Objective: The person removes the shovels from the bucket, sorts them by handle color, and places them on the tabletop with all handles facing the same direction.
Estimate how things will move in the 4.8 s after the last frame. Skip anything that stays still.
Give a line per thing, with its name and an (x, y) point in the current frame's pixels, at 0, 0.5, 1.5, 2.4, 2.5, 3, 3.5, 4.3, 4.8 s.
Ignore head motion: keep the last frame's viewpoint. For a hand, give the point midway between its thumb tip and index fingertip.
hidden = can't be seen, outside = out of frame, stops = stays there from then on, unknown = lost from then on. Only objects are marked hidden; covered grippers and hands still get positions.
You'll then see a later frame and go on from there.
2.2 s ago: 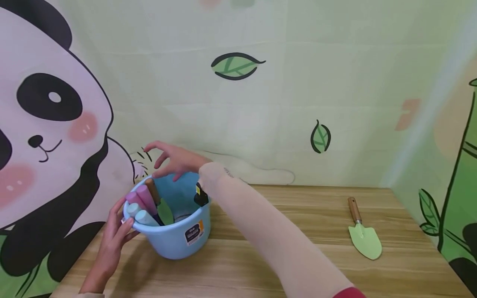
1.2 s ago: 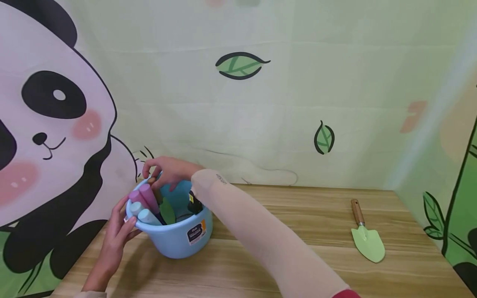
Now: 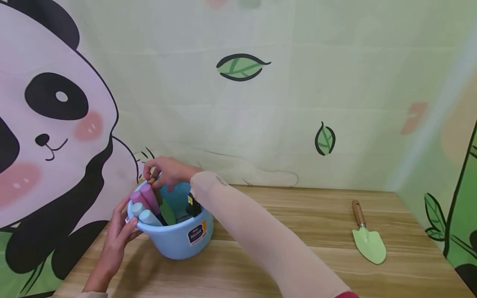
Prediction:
green trowel with wooden handle: (162, 201) (162, 196) (165, 173) (177, 157) (178, 154) (192, 147) (217, 142) (255, 145) (272, 150)
right hand: (154, 182) (156, 175) (161, 149) (173, 130) (176, 128) (191, 120) (216, 115) (253, 119) (270, 124)

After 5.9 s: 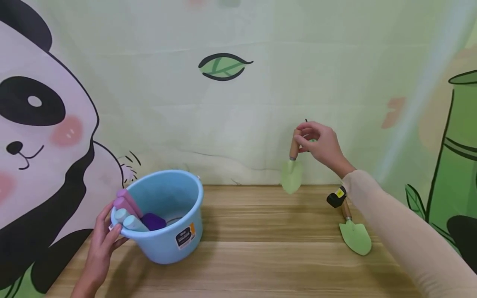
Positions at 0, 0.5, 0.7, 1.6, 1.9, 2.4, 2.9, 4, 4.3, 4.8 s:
green trowel with wooden handle: (292, 161) (306, 171) (310, 175) (317, 189) (320, 195) (323, 204) (322, 207) (323, 212) (324, 214) (325, 217)
right hand: (288, 135) (299, 145) (303, 149) (308, 161) (311, 166) (310, 175) (310, 179) (308, 184) (308, 186) (308, 188)

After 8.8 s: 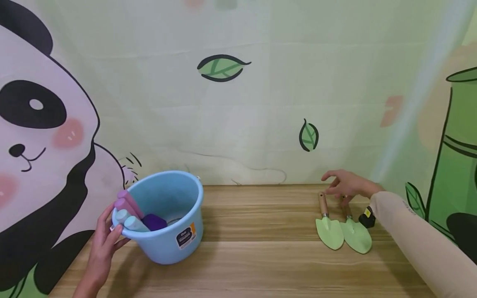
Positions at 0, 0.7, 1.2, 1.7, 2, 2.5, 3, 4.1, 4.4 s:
right hand: (313, 183) (313, 181) (309, 177) (297, 175) (290, 174) (283, 173) (274, 168) (246, 158) (235, 157)

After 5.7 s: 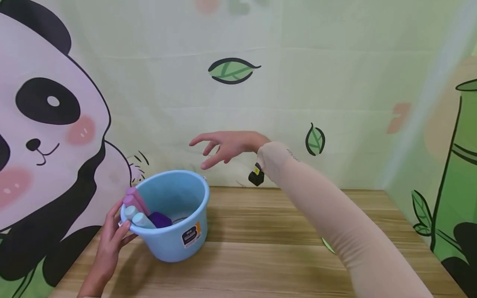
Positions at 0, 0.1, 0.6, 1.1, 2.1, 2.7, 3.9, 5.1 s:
purple shovel with pink handle: (146, 213) (146, 213) (146, 213) (146, 213) (146, 213) (146, 213) (146, 211) (147, 203)
right hand: (197, 156) (193, 157) (179, 159) (165, 162) (140, 176) (137, 187) (138, 193) (142, 180)

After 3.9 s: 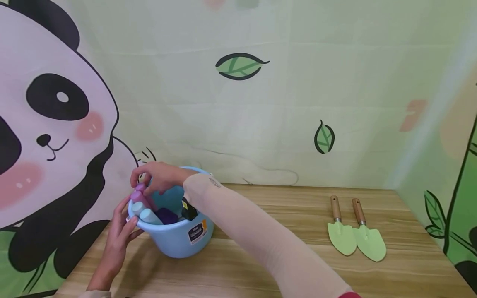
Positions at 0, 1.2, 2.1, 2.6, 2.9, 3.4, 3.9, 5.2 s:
purple shovel with pink handle: (153, 208) (154, 200) (160, 188) (159, 182) (160, 178) (163, 167) (174, 156) (227, 143)
right hand: (145, 190) (149, 177) (154, 161) (155, 154) (155, 150) (160, 137) (172, 126) (225, 115)

